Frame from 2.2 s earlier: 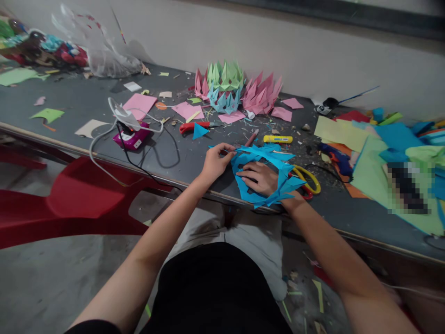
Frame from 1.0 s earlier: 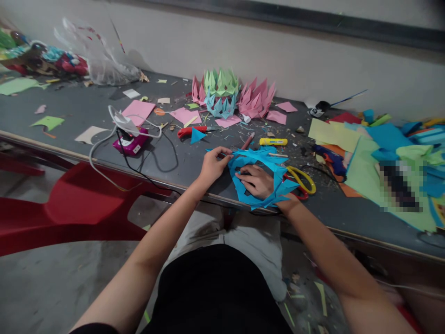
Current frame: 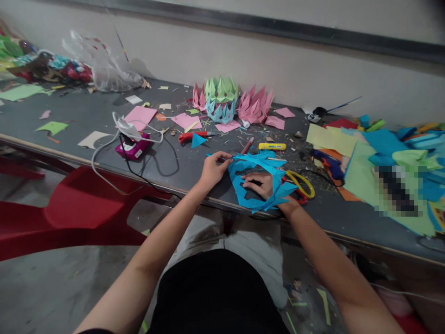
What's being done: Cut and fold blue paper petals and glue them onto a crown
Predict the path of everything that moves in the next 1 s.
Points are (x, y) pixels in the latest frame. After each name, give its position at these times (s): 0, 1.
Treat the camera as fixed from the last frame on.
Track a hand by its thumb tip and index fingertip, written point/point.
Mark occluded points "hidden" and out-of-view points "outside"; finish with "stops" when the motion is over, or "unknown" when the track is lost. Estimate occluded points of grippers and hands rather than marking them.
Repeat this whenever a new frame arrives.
right hand: (244, 183)/(242, 184) (276, 160)/(272, 161)

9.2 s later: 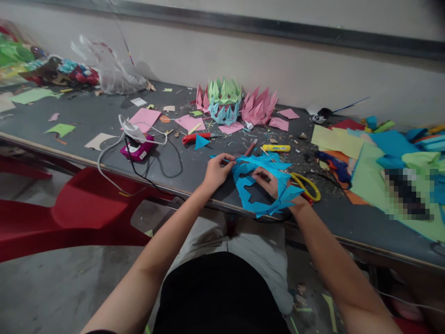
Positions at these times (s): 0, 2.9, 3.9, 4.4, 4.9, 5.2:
bright blue paper crown: (265, 184) (260, 181) (224, 174) (253, 176) stops
dark blue hot glue gun: (336, 166) (336, 166) (336, 164) (320, 164) (300, 163) (285, 173)
left hand: (235, 162)/(235, 161) (232, 160)/(232, 153) (216, 148)/(212, 146) (227, 154)/(226, 152) stops
right hand: (255, 177)/(250, 175) (244, 184)/(242, 182) (340, 169)/(344, 173) unknown

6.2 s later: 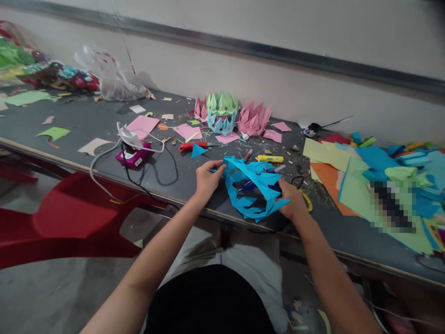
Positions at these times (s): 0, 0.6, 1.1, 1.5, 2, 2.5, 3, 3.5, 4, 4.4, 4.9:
bright blue paper crown: (254, 187) (255, 187) (254, 186) (254, 186) (254, 186) (224, 190) (221, 188) (223, 188) (223, 190) (225, 190) (236, 193)
dark blue hot glue gun: (257, 186) (250, 184) (252, 183) (257, 180) (265, 177) (326, 171) (325, 179) stops
left hand: (224, 165)/(225, 163) (225, 165)/(225, 163) (225, 165)/(226, 163) (225, 166)/(226, 163) (225, 165)/(226, 163) (202, 166)/(203, 163) (201, 166)/(201, 163) (202, 166)/(202, 164) (203, 166)/(202, 164) (203, 166)/(203, 164) (217, 167)/(216, 164)
right hand: (268, 195)/(267, 178) (262, 195)/(259, 186) (265, 193)/(262, 181) (271, 192)/(268, 178) (274, 187)/(275, 176) (323, 177)/(322, 179) (252, 173)/(248, 172) (246, 177)/(241, 175) (244, 175)/(245, 175) (252, 180)/(252, 179) (254, 178)/(253, 177)

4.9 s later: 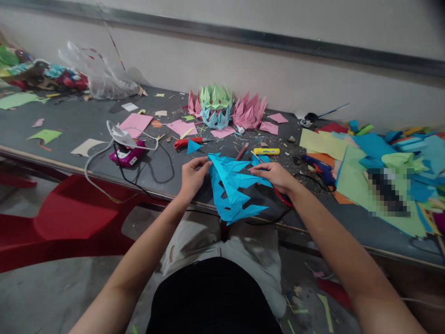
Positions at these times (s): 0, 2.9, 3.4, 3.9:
bright blue paper crown: (232, 187) (256, 187) stops
left hand: (212, 162)/(211, 160) (227, 164)/(229, 162) (227, 164)/(229, 162) unknown
right hand: (249, 172)/(248, 171) (249, 181)/(246, 173) (246, 187)/(242, 186) (248, 186)/(243, 180)

